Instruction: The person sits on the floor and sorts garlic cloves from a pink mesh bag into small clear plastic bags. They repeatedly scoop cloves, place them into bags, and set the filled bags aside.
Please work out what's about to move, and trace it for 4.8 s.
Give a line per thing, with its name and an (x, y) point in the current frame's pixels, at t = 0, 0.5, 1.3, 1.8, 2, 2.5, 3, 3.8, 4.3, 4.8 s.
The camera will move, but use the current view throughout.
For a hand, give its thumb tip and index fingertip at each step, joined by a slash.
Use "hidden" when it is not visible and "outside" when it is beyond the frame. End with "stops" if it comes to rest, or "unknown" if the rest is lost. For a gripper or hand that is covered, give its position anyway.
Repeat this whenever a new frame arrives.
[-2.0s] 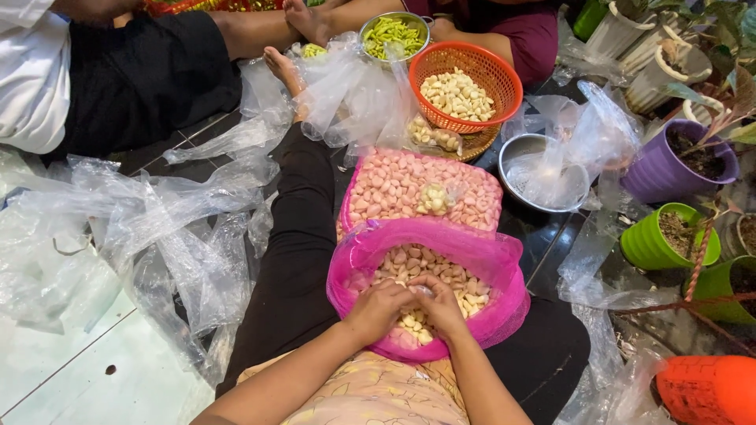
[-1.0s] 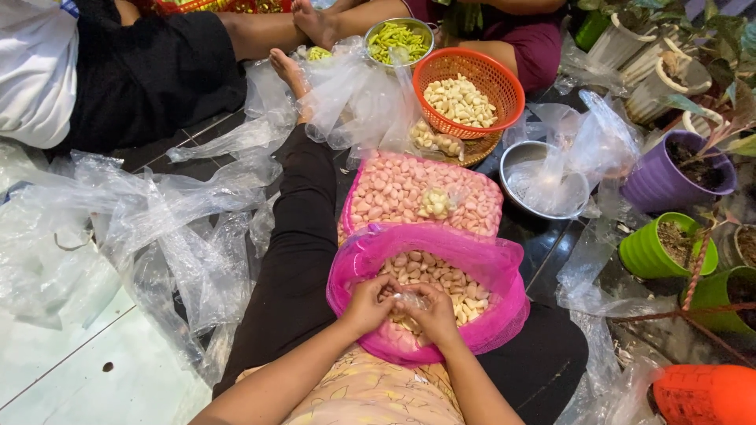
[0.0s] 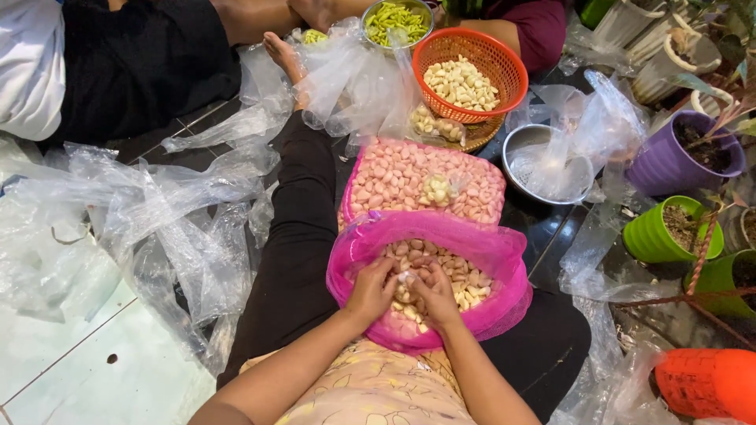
small knotted clear bag of garlic: (405, 289) (407, 296) (460, 191) hidden hidden hidden hidden hidden hidden hidden
small knotted clear bag of garlic: (437, 189) (437, 189) (436, 191) (417, 124) stops
small clear plastic bag: hidden hidden hidden hidden (581, 285) (582, 289) (430, 291) (380, 248) (398, 257) (405, 268)
left hand: (398, 280)/(400, 275) (408, 281)/(405, 280) (391, 268)/(398, 257) (393, 268)/(400, 258) (393, 272)/(400, 263) (398, 274)/(405, 268) (436, 301)/(442, 295) (417, 288)/(414, 288) (404, 288)/(405, 277) (411, 304)/(414, 289)
right hand: (411, 280)/(418, 264) (401, 287)/(391, 275) (478, 174)/(463, 179) (519, 154)/(505, 139) (573, 220)/(570, 213) (596, 330)/(593, 328) (450, 334)/(451, 313) (413, 292)/(440, 310) (408, 301)/(421, 285) (421, 289)/(435, 280)

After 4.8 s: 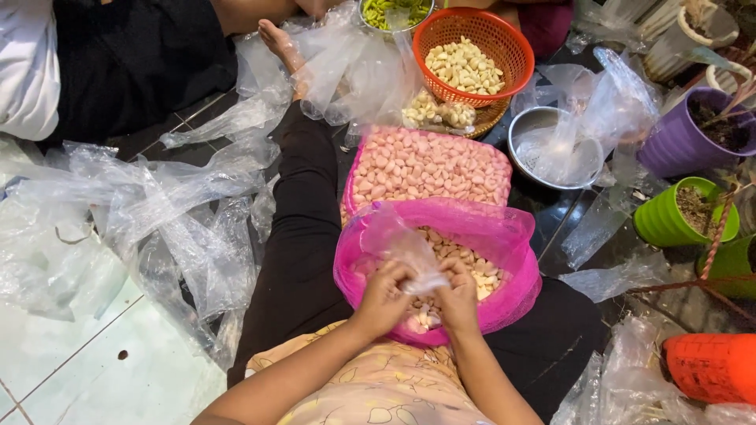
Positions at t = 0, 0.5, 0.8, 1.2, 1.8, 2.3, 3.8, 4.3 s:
small clear plastic bag: (411, 260) (432, 270) (403, 275) (424, 266) (407, 250) (410, 262) (416, 269) (414, 262)
handful of peeled garlic cloves: hidden hidden hidden hidden hidden (432, 291) (427, 271) (422, 262)
left hand: (417, 295)/(420, 281) (431, 301)/(427, 295) (392, 275)/(389, 260) (419, 298)/(418, 291) (400, 273)/(411, 262) (401, 282)/(412, 272) (417, 297)/(421, 290) (418, 285)/(422, 279)
right hand: (428, 280)/(442, 271) (437, 269)/(449, 264) (413, 293)/(418, 276) (441, 281)/(435, 275) (398, 316)/(400, 283) (423, 315)/(412, 296) (449, 243)/(444, 239) (430, 265)/(435, 247)

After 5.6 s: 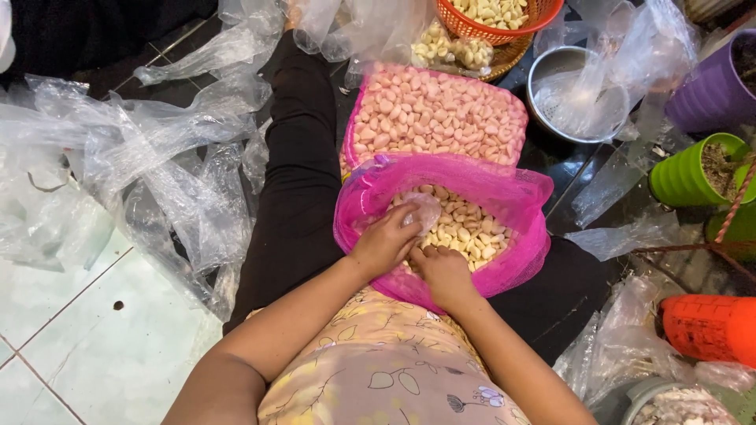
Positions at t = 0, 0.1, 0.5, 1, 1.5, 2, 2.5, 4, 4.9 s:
small clear plastic bag: (421, 213) (422, 210) (423, 211) (422, 212) (417, 219) (418, 223) (439, 213) (447, 216) (446, 222)
handful of peeled garlic cloves: (432, 251) (432, 250) (466, 240) (470, 241) (438, 210) (423, 223) hidden hidden hidden
left hand: (415, 239)/(421, 230) (414, 239)/(421, 230) (412, 238)/(421, 232) (415, 235)/(421, 232) (421, 243)/(424, 236) (417, 247)/(420, 240) (426, 230)/(429, 226) (425, 233)/(439, 226) (433, 234)/(434, 236)
right hand: (424, 270)/(419, 261) (426, 270)/(419, 262) (466, 211)/(456, 225) (478, 212)/(463, 204) (465, 181)/(452, 187) (465, 194)/(437, 193) (452, 211)/(457, 202) (453, 273)/(447, 253) (461, 231)/(452, 206)

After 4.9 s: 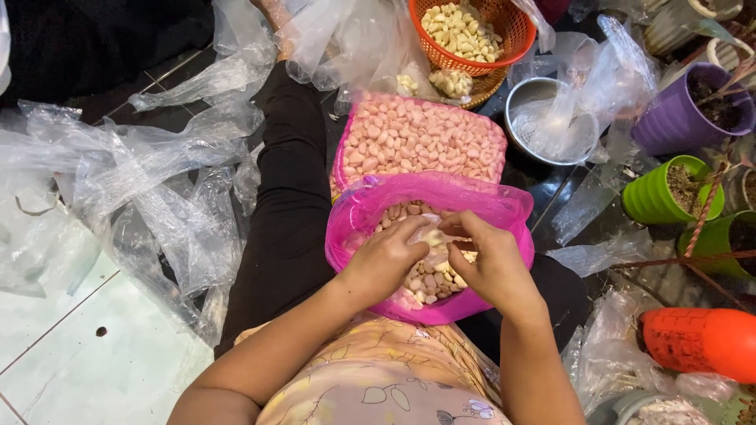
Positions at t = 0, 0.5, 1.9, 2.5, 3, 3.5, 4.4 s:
small clear plastic bag: (432, 242) (436, 266) (416, 247) (422, 280) (412, 276) (407, 268) (396, 268)
left hand: (421, 253)/(422, 255) (439, 282)/(440, 279) (406, 269)/(402, 271) (424, 281)/(422, 270) (406, 263)/(411, 253) (396, 256)/(409, 244) (395, 246)/(398, 247)
right hand: (447, 250)/(438, 227) (442, 279)/(454, 290) (434, 283)/(435, 282) (418, 255)/(422, 248) (403, 269)/(405, 255) (402, 263)/(400, 257) (394, 265)/(387, 250)

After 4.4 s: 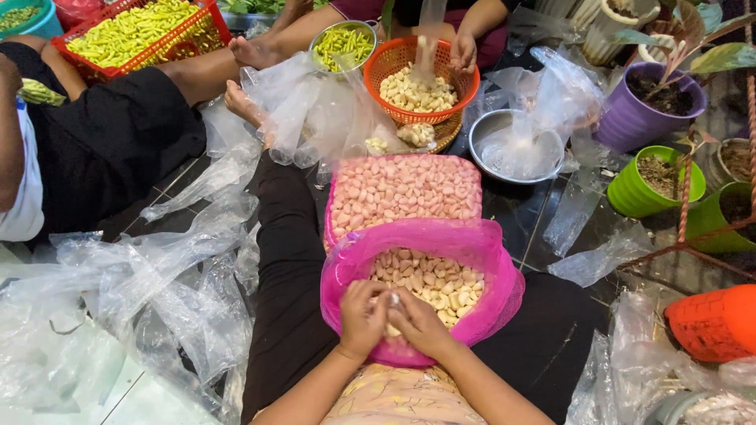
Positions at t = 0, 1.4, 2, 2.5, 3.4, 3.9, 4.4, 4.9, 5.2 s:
small clear plastic bag: (392, 313) (407, 165) stops
small clear plastic bag: (626, 325) (627, 315) (388, 290) (409, 318) (409, 289) (416, 295) (409, 297) (401, 297) (394, 287)
left hand: (385, 291)/(388, 292) (394, 297)/(400, 289) (390, 279)/(390, 262) (397, 338)/(410, 319) (403, 309)/(404, 308) (420, 319)/(415, 317) (407, 311)/(403, 301) (405, 324)/(405, 307) (397, 314)/(406, 308)
right hand: (387, 310)/(380, 297) (602, 338)/(631, 328) (413, 346)/(412, 346) (423, 344)/(414, 325) (413, 301)/(422, 292) (418, 285)/(421, 275) (413, 293)/(420, 278) (414, 305)/(410, 297) (431, 287)/(429, 269)

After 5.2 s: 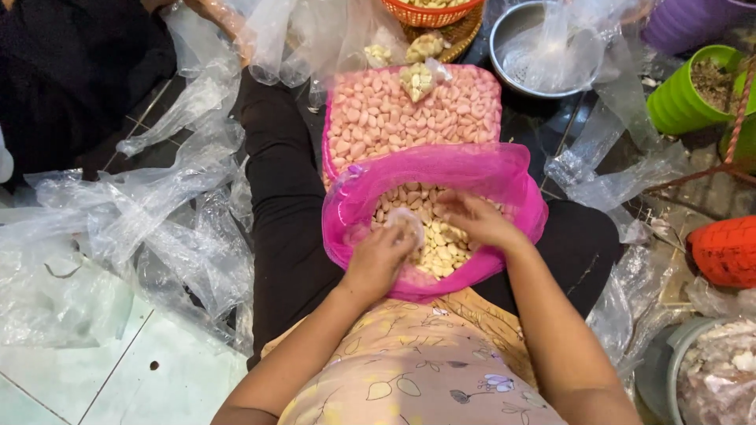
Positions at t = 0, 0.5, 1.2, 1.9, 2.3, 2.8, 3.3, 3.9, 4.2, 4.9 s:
handful of peeled garlic cloves: hidden (463, 212) (441, 222) (452, 229) (439, 213) (440, 212) (433, 211) (421, 220) hidden hidden
right hand: (445, 224)/(442, 204) (446, 217)/(477, 205) (427, 227)/(435, 213) (453, 203)/(442, 207) (430, 196)/(438, 191) (421, 201)/(432, 197) (416, 199)/(426, 197) (420, 197)/(425, 196) (441, 194)/(425, 201) (432, 226)/(433, 205)

